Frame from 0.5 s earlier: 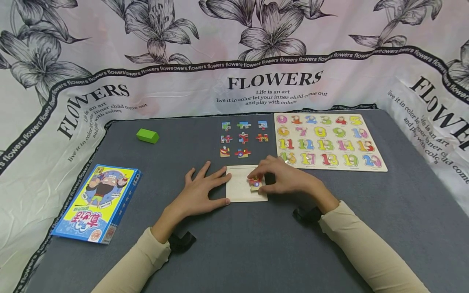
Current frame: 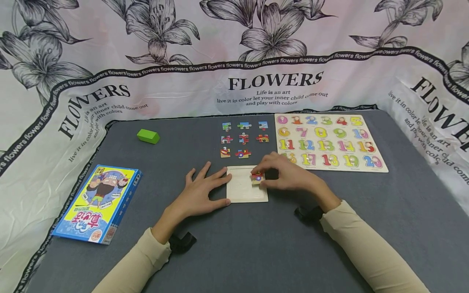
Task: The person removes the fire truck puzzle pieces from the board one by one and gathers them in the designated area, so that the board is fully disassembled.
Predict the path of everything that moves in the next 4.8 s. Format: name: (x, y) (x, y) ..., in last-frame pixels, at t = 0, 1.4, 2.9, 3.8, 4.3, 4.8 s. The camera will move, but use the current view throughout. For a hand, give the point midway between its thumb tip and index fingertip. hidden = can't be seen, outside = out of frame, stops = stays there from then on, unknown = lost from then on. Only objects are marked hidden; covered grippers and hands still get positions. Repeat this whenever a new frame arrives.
colorful fire truck jigsaw piece: (258, 177) (264, 154) stops
right hand: (259, 180) (267, 154) (270, 151) stops

